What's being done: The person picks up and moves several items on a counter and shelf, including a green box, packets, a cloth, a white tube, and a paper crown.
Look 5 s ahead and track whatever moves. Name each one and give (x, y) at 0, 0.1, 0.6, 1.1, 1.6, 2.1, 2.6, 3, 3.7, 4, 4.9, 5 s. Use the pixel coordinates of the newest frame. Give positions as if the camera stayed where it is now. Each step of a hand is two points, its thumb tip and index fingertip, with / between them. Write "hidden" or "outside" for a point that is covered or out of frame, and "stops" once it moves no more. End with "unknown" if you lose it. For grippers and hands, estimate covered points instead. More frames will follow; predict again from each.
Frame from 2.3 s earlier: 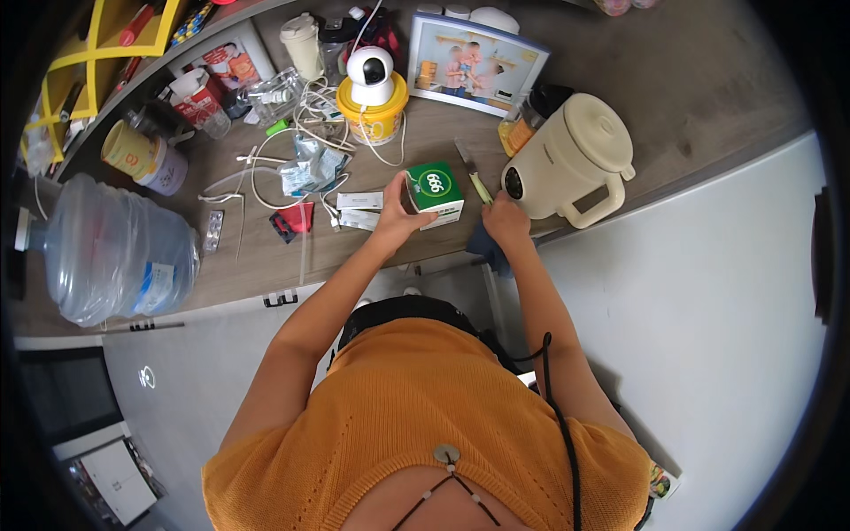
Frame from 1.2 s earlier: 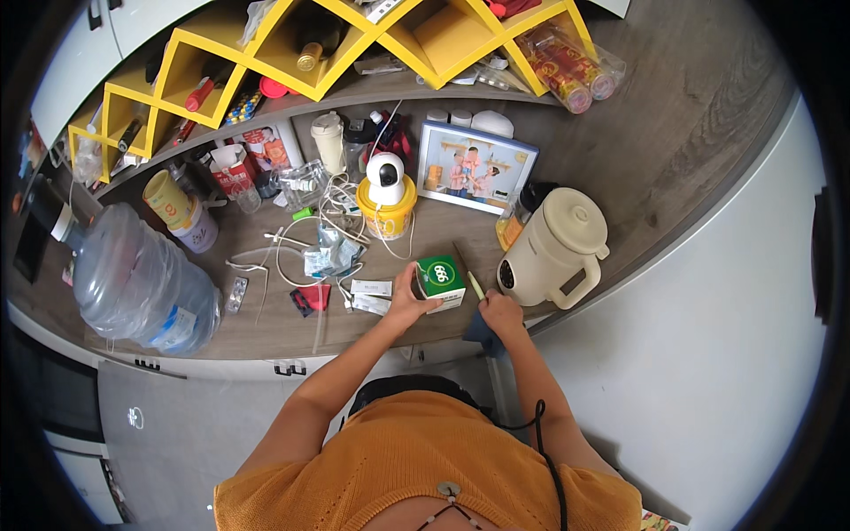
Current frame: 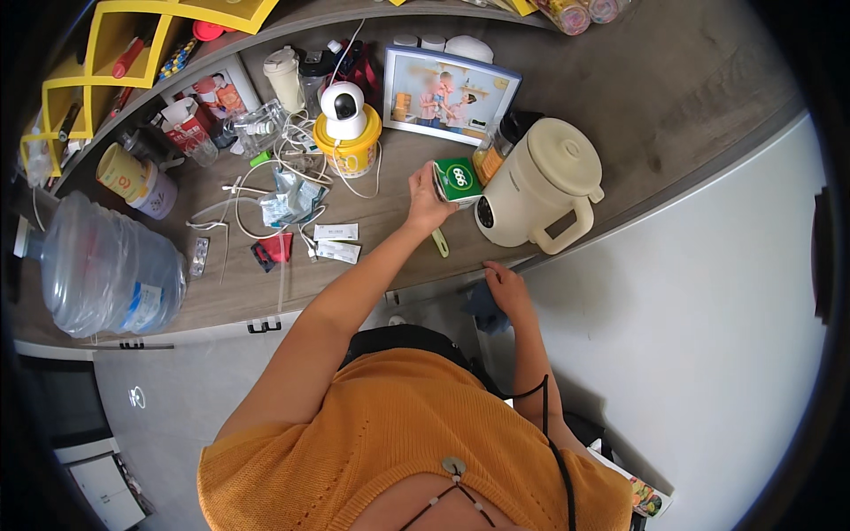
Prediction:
blue cloth: (486, 305) (486, 302) (475, 286) (439, 274) (418, 286) (424, 288) (398, 255) (377, 256) (412, 261) (400, 259) stops
small white sachet: (337, 251) (337, 251) (337, 251) (337, 251) (344, 245) (367, 257) (360, 258) (352, 264) (375, 250) (369, 256) stops
left hand: (456, 206)/(431, 162) (453, 200)/(429, 157) (431, 212)/(434, 187) (336, 260)/(338, 246) (333, 248)/(335, 241) (354, 251)/(356, 243) (351, 282)/(357, 268) (353, 286)/(358, 266) (360, 260)/(361, 257) (351, 260)/(350, 260) (341, 238)/(328, 227) (343, 238)/(328, 225)
right hand: (491, 270)/(488, 264) (489, 267)/(486, 260) (479, 247)/(476, 240) (437, 235)/(436, 232) (414, 246)/(414, 245) (425, 248)/(424, 248) (400, 218)/(405, 213) (377, 259)/(369, 242) (409, 237)/(413, 219) (400, 239)/(401, 221) (405, 249)/(401, 231) (402, 255)/(397, 237)

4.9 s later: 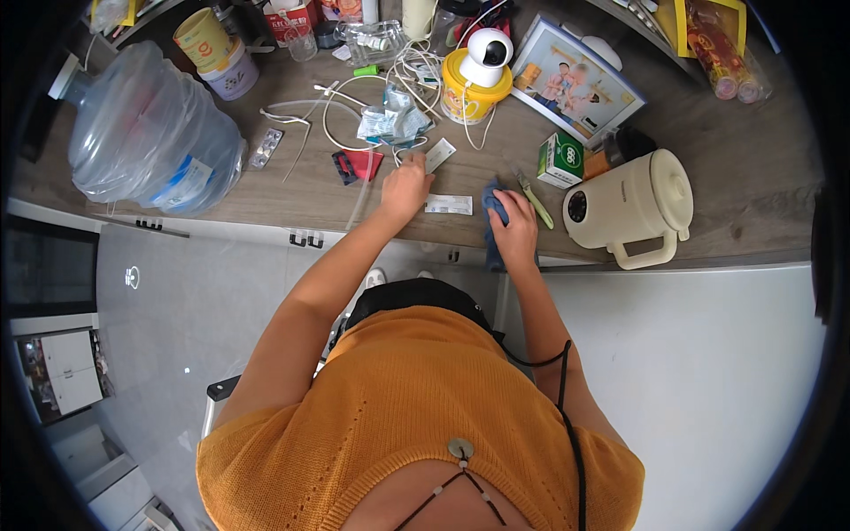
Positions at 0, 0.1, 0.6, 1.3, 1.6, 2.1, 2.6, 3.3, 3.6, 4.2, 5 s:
blue cloth: (494, 222) (492, 221) (467, 218) (454, 207) (477, 224) (469, 225) (479, 224) (479, 233) (478, 229) stops
small white sachet: (449, 204) (449, 204) (449, 167) (476, 172) stops
small white sachet: (438, 155) (439, 153) (441, 187) (446, 202) (448, 209) (445, 210) (448, 210) (440, 195) stops
left hand: (431, 178)/(421, 162) (431, 178)/(420, 160) (423, 170)/(422, 161) (433, 205)/(431, 204) (428, 205)/(427, 207) (425, 222)/(428, 220) (429, 218)/(426, 216) (400, 171)/(404, 163) (400, 169)/(402, 165) (389, 149)/(392, 146) (384, 162)/(386, 158)
right hand: (495, 211)/(499, 193) (491, 217)/(495, 197) (462, 215)/(459, 197) (458, 229)/(454, 209) (479, 223)/(476, 205) (475, 216)/(475, 194) (482, 225)/(477, 209) (482, 208)/(479, 191) (481, 199)/(479, 181) (481, 181)/(484, 165) (391, 160)/(401, 146)

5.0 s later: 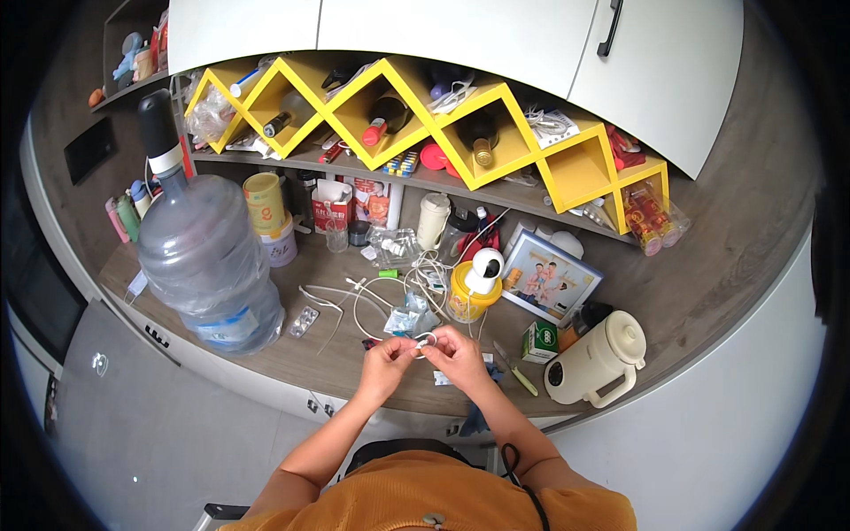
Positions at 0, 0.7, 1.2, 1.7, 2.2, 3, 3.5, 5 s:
short white USB cable: (424, 340) (451, 332) (481, 334) (534, 248) (540, 109) (539, 107) (549, 118) hidden
left hand: (414, 351)/(415, 348) (438, 339)/(437, 322) (464, 338)/(465, 328) (515, 262)/(515, 256) (524, 128)/(524, 126) (520, 123)/(527, 121) (524, 126)/(539, 114) (384, 349)/(383, 339)
right hand: (423, 350)/(429, 340) (468, 336)/(464, 334) (496, 337)/(492, 332) (550, 244)/(544, 238) (552, 217)/(541, 208) (548, 236)/(538, 230) (552, 246)/(545, 239) (484, 390)/(495, 368)

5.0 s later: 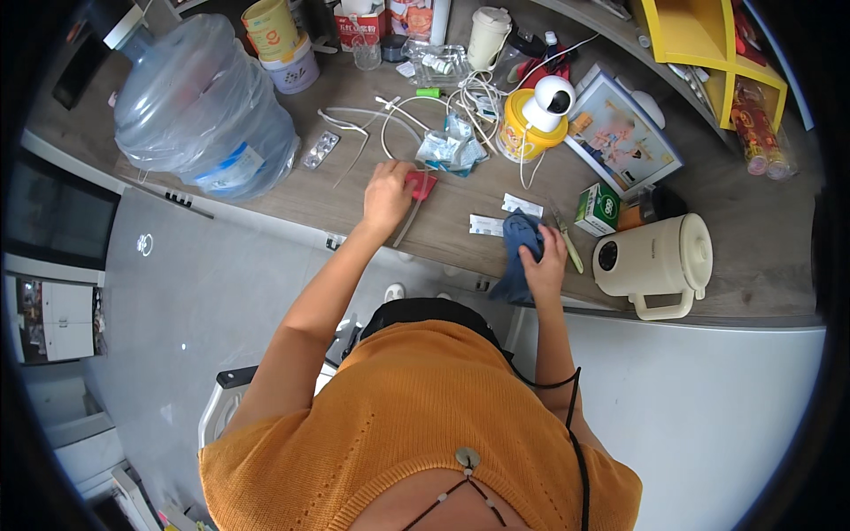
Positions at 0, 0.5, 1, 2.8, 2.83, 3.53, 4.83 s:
blue cloth: (518, 252) (516, 249) (517, 249) (431, 210) (436, 210) (517, 222) (492, 260)
white and teal baby product pouch: (452, 149) (454, 138) (464, 202) (421, 193) (420, 193) (439, 225) (426, 199)
left hand: (413, 182)/(413, 170) (438, 154)/(437, 145) (418, 164)/(422, 171) (390, 199)/(397, 195) (391, 198)/(399, 194) (403, 244)/(423, 244) (390, 192)/(397, 192)
right hand: (525, 250)/(542, 226) (513, 261)/(534, 234) (522, 253)/(536, 237) (452, 227)/(441, 208) (457, 227)/(448, 207) (531, 226)/(539, 205) (458, 218)/(465, 197)

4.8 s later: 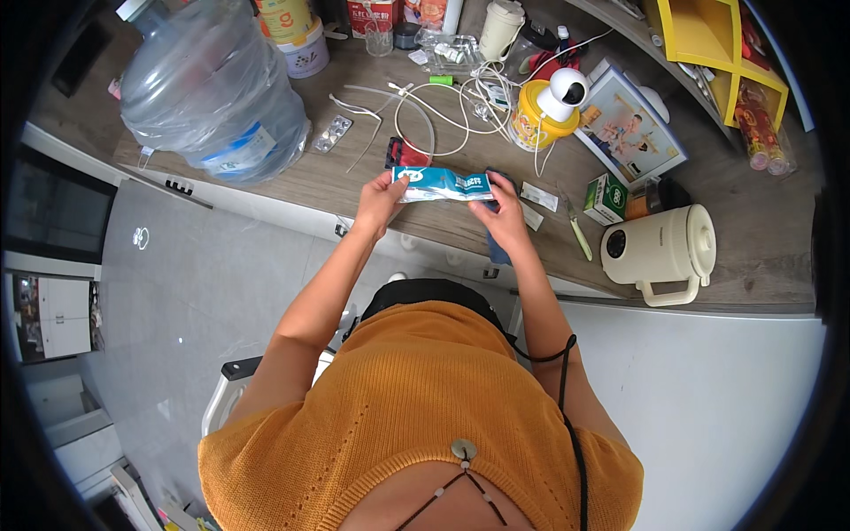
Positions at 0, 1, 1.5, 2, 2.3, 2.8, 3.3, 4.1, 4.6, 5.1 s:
white and teal baby product pouch: (442, 185) (497, 186) (500, 185) (509, 183) (499, 180) (496, 189) (510, 190) (571, 166) (580, 123) (644, 50)
left hand: (406, 177)/(412, 177) (459, 180)/(456, 163) (458, 170)/(455, 175) (473, 204)/(494, 177) (461, 167)/(464, 167) (462, 170)/(470, 167) (497, 206)/(489, 160) (539, 186)/(574, 176) (562, 106)/(566, 79) (584, 22)/(569, 4)
right hand: (473, 204)/(479, 184) (547, 172)/(532, 177) (548, 171)/(539, 174) (548, 176)/(536, 176) (576, 189)/(557, 194) (537, 201)/(536, 174) (526, 192)/(548, 172) (581, 176)/(577, 152) (610, 147)/(623, 110) (651, 95)/(672, 85)

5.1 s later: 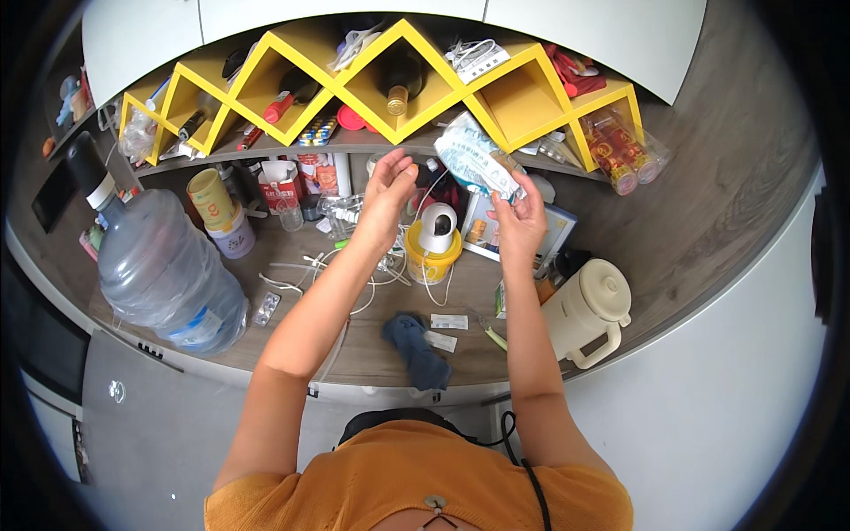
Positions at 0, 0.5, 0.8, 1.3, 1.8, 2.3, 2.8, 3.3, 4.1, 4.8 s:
blue cloth: (417, 350) (417, 350) (417, 350) (417, 350) (417, 350) (417, 350) (417, 350) (417, 350) (417, 350) (387, 339)
white and teal baby product pouch: (477, 159) (452, 151) (452, 157) (457, 152) (463, 138) (459, 136) (464, 133) (460, 131) (463, 129) (466, 126)
left hand: (413, 167)/(405, 152) (438, 175)/(438, 156) (450, 186)/(444, 155) (446, 173)/(442, 148) (438, 155)/(439, 134) (449, 160)/(445, 127) (435, 157)/(441, 129) (424, 167)/(431, 133) (331, 315)/(332, 300) (315, 332)/(306, 329)
right hand: (495, 197)/(513, 175) (459, 197)/(475, 171) (461, 201)/(478, 181) (461, 191)/(476, 172) (449, 179)/(475, 157) (465, 171)/(488, 148) (462, 184)/(465, 147) (450, 188)/(455, 154) (475, 321)/(474, 302) (410, 365)/(395, 342)

